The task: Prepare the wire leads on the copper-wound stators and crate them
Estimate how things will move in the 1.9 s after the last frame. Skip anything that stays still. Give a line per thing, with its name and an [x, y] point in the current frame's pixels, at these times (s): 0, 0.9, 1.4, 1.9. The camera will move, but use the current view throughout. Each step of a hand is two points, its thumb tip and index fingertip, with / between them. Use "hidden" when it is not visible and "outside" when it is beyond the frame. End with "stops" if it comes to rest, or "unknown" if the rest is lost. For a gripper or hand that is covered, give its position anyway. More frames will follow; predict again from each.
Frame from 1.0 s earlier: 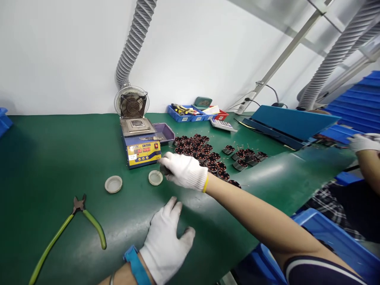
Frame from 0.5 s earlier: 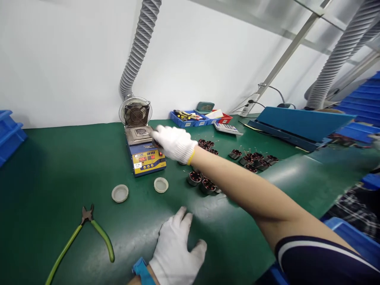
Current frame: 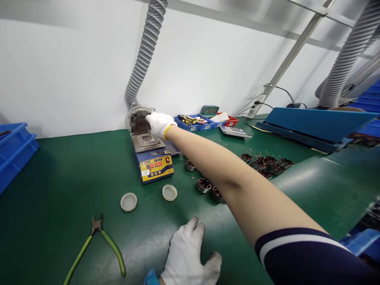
copper-wound stator: [146, 122] [273, 186] outside outside
left hand: [214, 259]/[202, 226] [205, 248]/[198, 227] unknown
right hand: [150, 130]/[149, 123] [275, 187]/[267, 172] outside outside

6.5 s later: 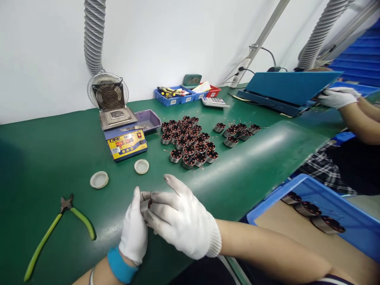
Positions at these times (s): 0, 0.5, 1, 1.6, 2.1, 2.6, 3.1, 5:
copper-wound stator: [148, 211] [163, 249] [169, 225] [148, 205] [166, 209] [169, 207] [160, 168] [110, 94]
right hand: [150, 215]/[148, 217] [164, 221]/[173, 227] [170, 215]/[175, 222] [149, 242]/[146, 189] [165, 237]/[159, 204] [177, 227]/[164, 200] [158, 178]/[154, 168] [113, 107]/[113, 96]

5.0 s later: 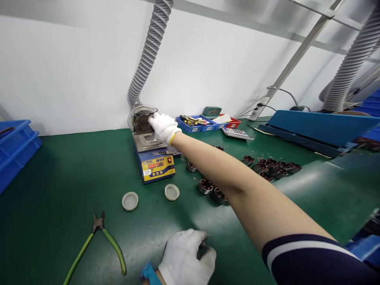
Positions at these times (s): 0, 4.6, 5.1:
copper-wound stator: [151, 121] hidden outside
right hand: [151, 132]/[151, 123] outside outside

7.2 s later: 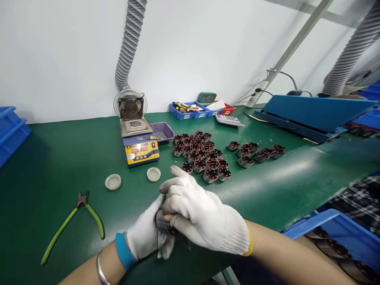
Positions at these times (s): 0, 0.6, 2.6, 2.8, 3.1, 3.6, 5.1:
copper-wound stator: [166, 222] [168, 211] [174, 245] [175, 225] [180, 232] [160, 207] [159, 219]
right hand: [171, 212]/[170, 218] [180, 205]/[182, 211] [187, 229]/[185, 239] [189, 226]/[184, 234] [186, 221]/[186, 228] [186, 187]/[182, 182] [173, 211]/[179, 230]

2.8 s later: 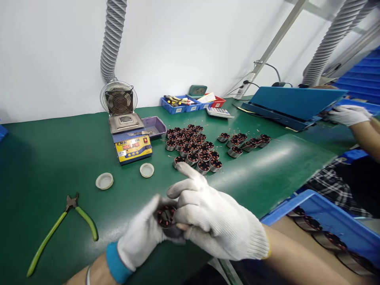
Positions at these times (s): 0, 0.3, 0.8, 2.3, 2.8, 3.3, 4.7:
copper-wound stator: [169, 219] [176, 225] [156, 203] [150, 220] [147, 205] [158, 204] [152, 167]
left hand: [157, 191]/[166, 208] [165, 194]/[181, 213] [167, 205]/[155, 192] [135, 175]/[133, 199] [145, 182]/[158, 194] [149, 195]/[152, 185] [171, 218]/[175, 221]
right hand: [183, 221]/[178, 229] [179, 216]/[180, 223] [179, 181]/[174, 177] [165, 207]/[173, 226] [191, 163]/[197, 173] [157, 218]/[152, 191] [156, 172]/[154, 162]

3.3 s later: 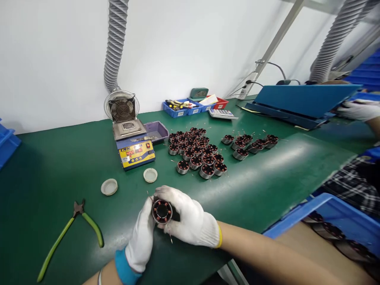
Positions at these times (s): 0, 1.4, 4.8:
copper-wound stator: [162, 211] [156, 173] outside
left hand: [153, 201]/[156, 191] [176, 224]/[180, 227] [175, 219]/[173, 214]
right hand: [161, 224]/[155, 197] [160, 177]/[158, 167] [254, 201]/[264, 176]

